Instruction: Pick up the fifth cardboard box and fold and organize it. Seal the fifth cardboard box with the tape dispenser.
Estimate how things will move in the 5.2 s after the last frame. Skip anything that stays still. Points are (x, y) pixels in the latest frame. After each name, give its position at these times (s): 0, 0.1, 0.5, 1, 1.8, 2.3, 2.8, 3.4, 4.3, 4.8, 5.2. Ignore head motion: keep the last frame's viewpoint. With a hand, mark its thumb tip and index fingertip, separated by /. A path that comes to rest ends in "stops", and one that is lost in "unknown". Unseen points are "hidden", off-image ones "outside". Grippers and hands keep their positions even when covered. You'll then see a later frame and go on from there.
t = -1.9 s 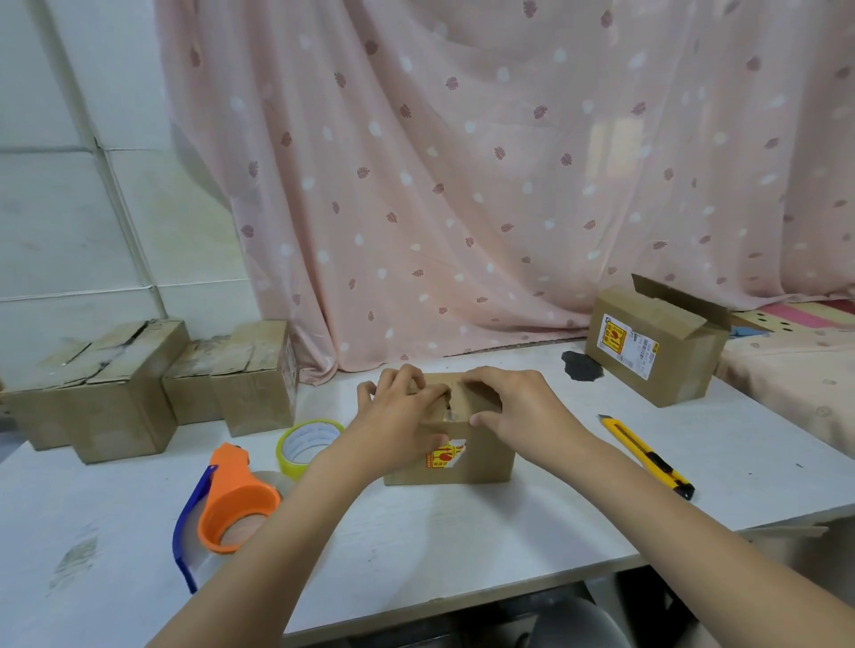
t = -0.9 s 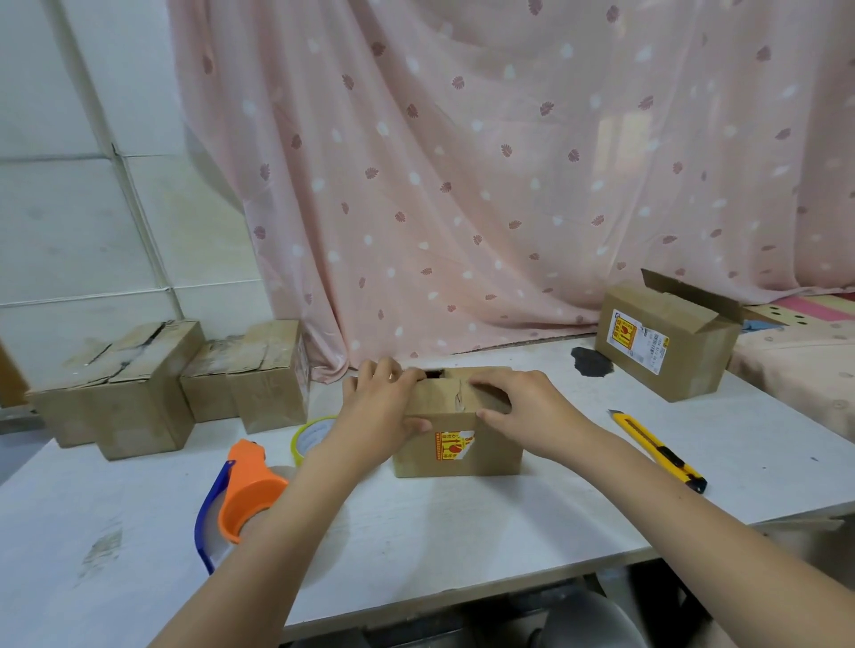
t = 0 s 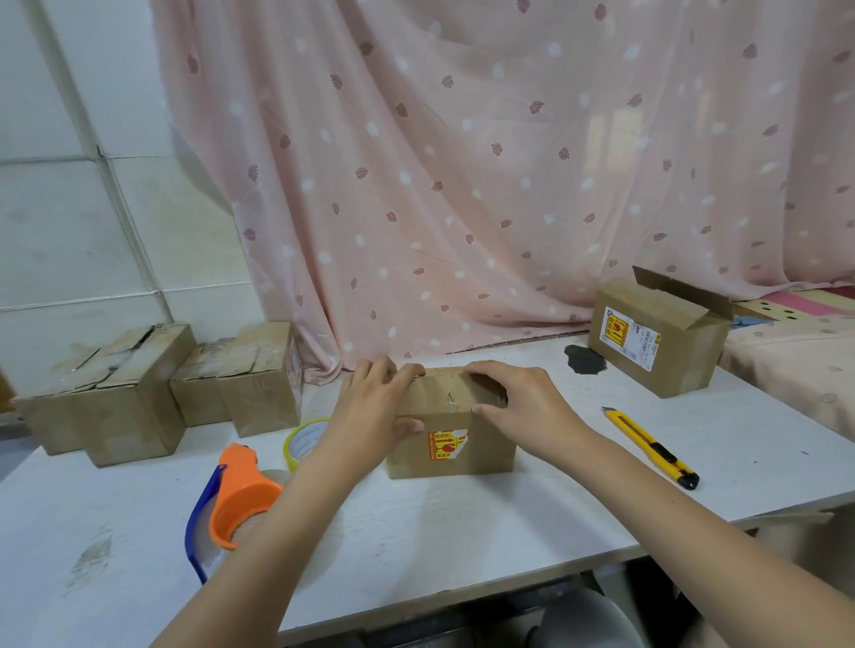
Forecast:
small cardboard box with torn yellow label: (452, 428) (451, 428) (452, 428) (452, 426) (451, 428) (453, 426) (465, 450) (459, 455) (479, 458) (487, 463) (487, 463)
orange and blue tape dispenser: (238, 501) (238, 501) (238, 501) (238, 501) (238, 501) (238, 501) (238, 501) (241, 517) (253, 420) (387, 402) (398, 380)
left hand: (427, 417)/(421, 365) (426, 418)/(423, 368) (428, 417)/(426, 364) (437, 425)/(430, 364) (452, 427)/(439, 373) (451, 423)/(437, 371) (409, 416)/(447, 386) (271, 464)/(238, 458) (244, 409)/(211, 417) (386, 402)/(366, 360) (389, 387)/(384, 337)
right hand: (477, 406)/(465, 368) (479, 404)/(466, 368) (476, 404)/(461, 372) (473, 416)/(461, 373) (451, 423)/(443, 398) (468, 374)/(467, 357) (489, 396)/(511, 405) (433, 415)/(449, 409) (448, 423)/(474, 423) (482, 340)/(467, 359) (463, 347)/(451, 355)

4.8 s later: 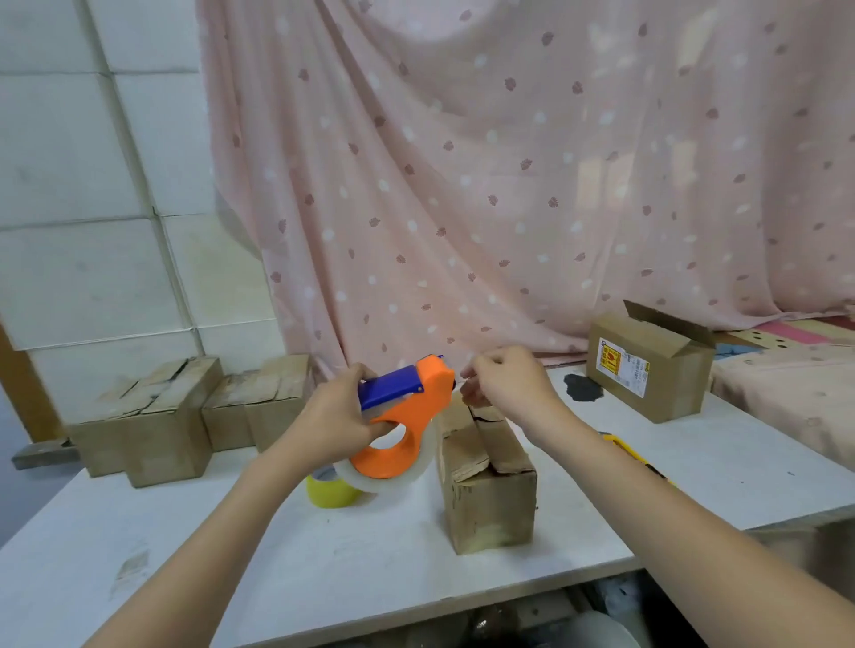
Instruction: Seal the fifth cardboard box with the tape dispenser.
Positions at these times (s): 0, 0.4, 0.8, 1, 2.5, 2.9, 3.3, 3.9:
small cardboard box with torn yellow label: (485, 478) (485, 478) (485, 478) (485, 478) (485, 478) (499, 466) (504, 467) (495, 471)
orange and blue tape dispenser: (395, 420) (405, 402) (408, 404) (406, 403) (390, 449) (406, 448) (414, 451) (394, 461)
left hand: (395, 422)/(377, 385) (397, 409)/(393, 365) (370, 401)/(391, 365) (369, 403)/(390, 367) (372, 424)/(429, 392) (386, 424)/(439, 389) (393, 427)/(443, 389) (376, 450)/(413, 399)
right hand: (477, 367)/(465, 383) (462, 374)/(451, 381) (470, 388)/(464, 395) (476, 389)/(471, 396) (515, 439)/(520, 458) (495, 391)/(491, 394) (469, 439)/(483, 407) (475, 444)/(476, 418)

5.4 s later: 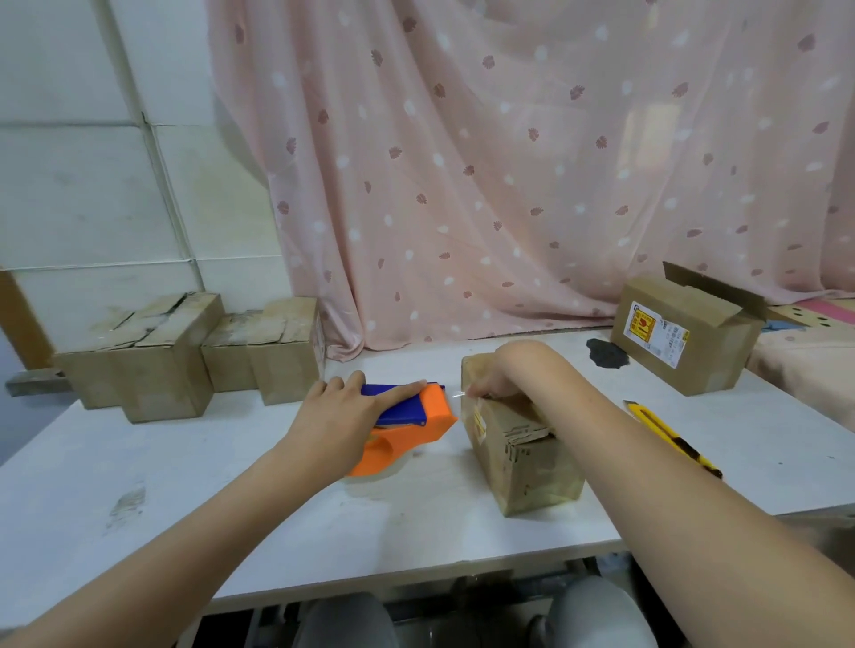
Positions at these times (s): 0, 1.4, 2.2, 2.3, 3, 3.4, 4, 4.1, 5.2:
small cardboard box with torn yellow label: (520, 440) (514, 438) (516, 439) (515, 439) (516, 439) (516, 439) (523, 435) (525, 434) (555, 432)
orange and blue tape dispenser: (394, 429) (378, 442) (386, 442) (383, 442) (399, 413) (380, 428) (416, 417) (421, 416) (456, 416)
left hand: (369, 413)/(421, 361) (361, 411)/(420, 379) (362, 412)/(419, 380) (354, 413)/(415, 380) (407, 377)/(435, 387) (382, 393)/(399, 400) (385, 401)/(380, 392) (389, 401)/(385, 391) (491, 384)/(513, 353)
right hand: (467, 395)/(502, 387) (466, 395)/(485, 357) (487, 405)/(465, 379) (486, 405)/(465, 379) (482, 406)/(463, 378) (484, 405)/(465, 377) (488, 395)/(476, 370) (488, 395)/(475, 370) (527, 390)/(507, 367)

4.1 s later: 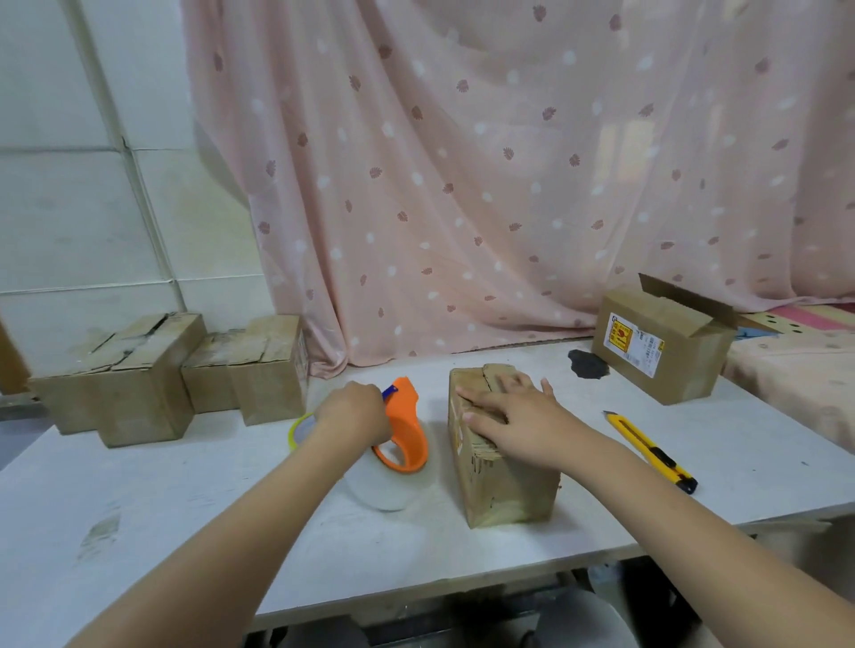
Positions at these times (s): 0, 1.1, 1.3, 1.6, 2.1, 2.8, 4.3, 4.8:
small cardboard box with torn yellow label: (502, 449) (532, 445) (546, 445) (555, 445) (550, 440) (545, 440) (538, 447) (538, 446)
orange and blue tape dispenser: (395, 434) (427, 435) (427, 435) (427, 435) (427, 435) (427, 435) (418, 442) (421, 420)
left hand: (368, 418)/(365, 409) (470, 399)/(490, 368) (483, 402)/(499, 366) (505, 400)/(501, 377) (498, 400)/(497, 409) (514, 380)/(497, 391) (407, 449)/(393, 422) (395, 414)/(383, 399)
right hand: (465, 410)/(454, 386) (503, 405)/(484, 382) (519, 407)/(496, 383) (526, 406)/(506, 379) (573, 383)/(574, 382) (550, 382)/(574, 399) (500, 408)/(517, 391) (508, 403)/(512, 392)

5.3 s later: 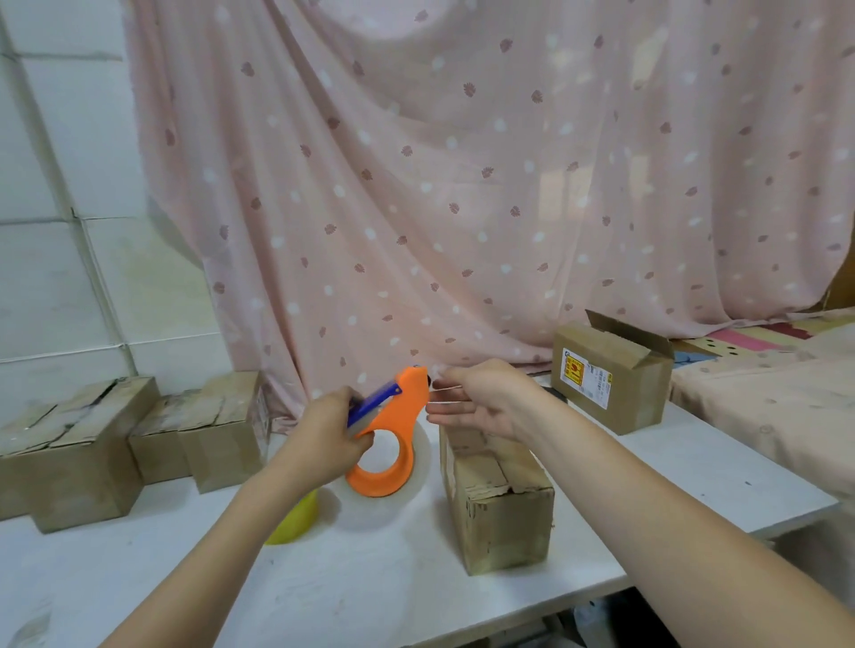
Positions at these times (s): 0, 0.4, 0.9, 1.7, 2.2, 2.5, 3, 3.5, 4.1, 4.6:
orange and blue tape dispenser: (387, 434) (391, 435) (397, 423) (388, 438) (403, 447) (403, 458) (404, 462) (398, 463) (370, 485) (363, 484)
left hand: (369, 433)/(364, 407) (368, 438)/(373, 403) (356, 424)/(376, 389) (340, 430)/(369, 396) (356, 429)/(399, 392) (359, 447)/(399, 404) (364, 453)/(399, 407) (356, 467)/(395, 417) (339, 479)/(370, 430) (342, 478)/(371, 428)
right hand: (436, 374)/(435, 390) (447, 397)/(442, 400) (455, 401)/(453, 405) (530, 413)/(533, 417) (540, 425)/(543, 433) (533, 438)/(539, 443) (518, 425)/(544, 431) (466, 454)/(466, 433) (464, 446)/(470, 463) (451, 440)/(464, 439)

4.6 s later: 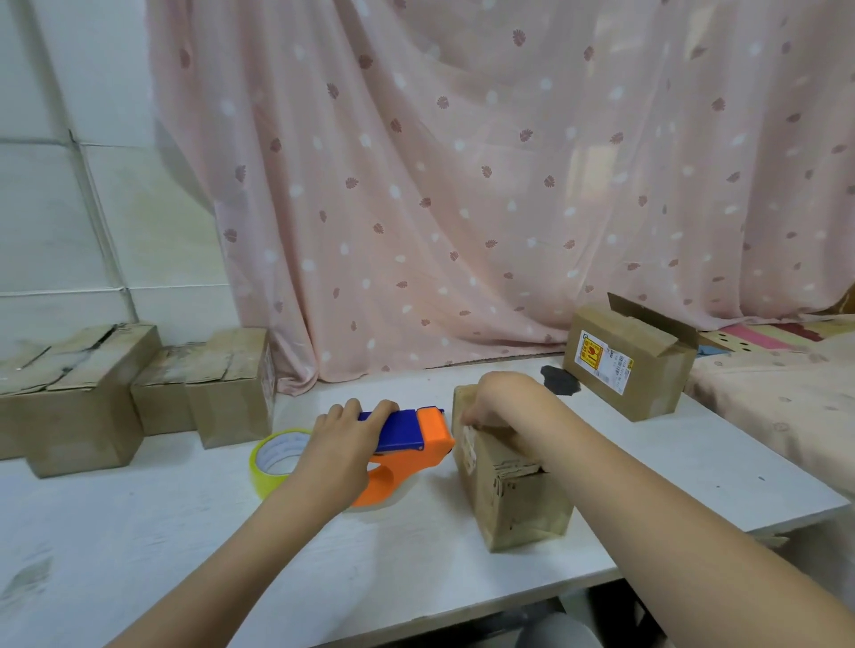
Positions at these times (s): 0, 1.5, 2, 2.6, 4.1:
small cardboard box with torn yellow label: (512, 473) (504, 467) (509, 470) (531, 481) (514, 489)
orange and blue tape dispenser: (394, 454) (409, 428) (430, 420) (454, 417) (433, 437)
left hand: (359, 445)/(391, 396) (370, 419)/(412, 367) (384, 417)/(442, 370) (413, 411)/(469, 372) (392, 424)/(453, 381)
right hand: (475, 415)/(488, 414) (482, 409)/(524, 416) (499, 402)/(529, 401) (516, 428)/(516, 427) (504, 498)/(517, 411)

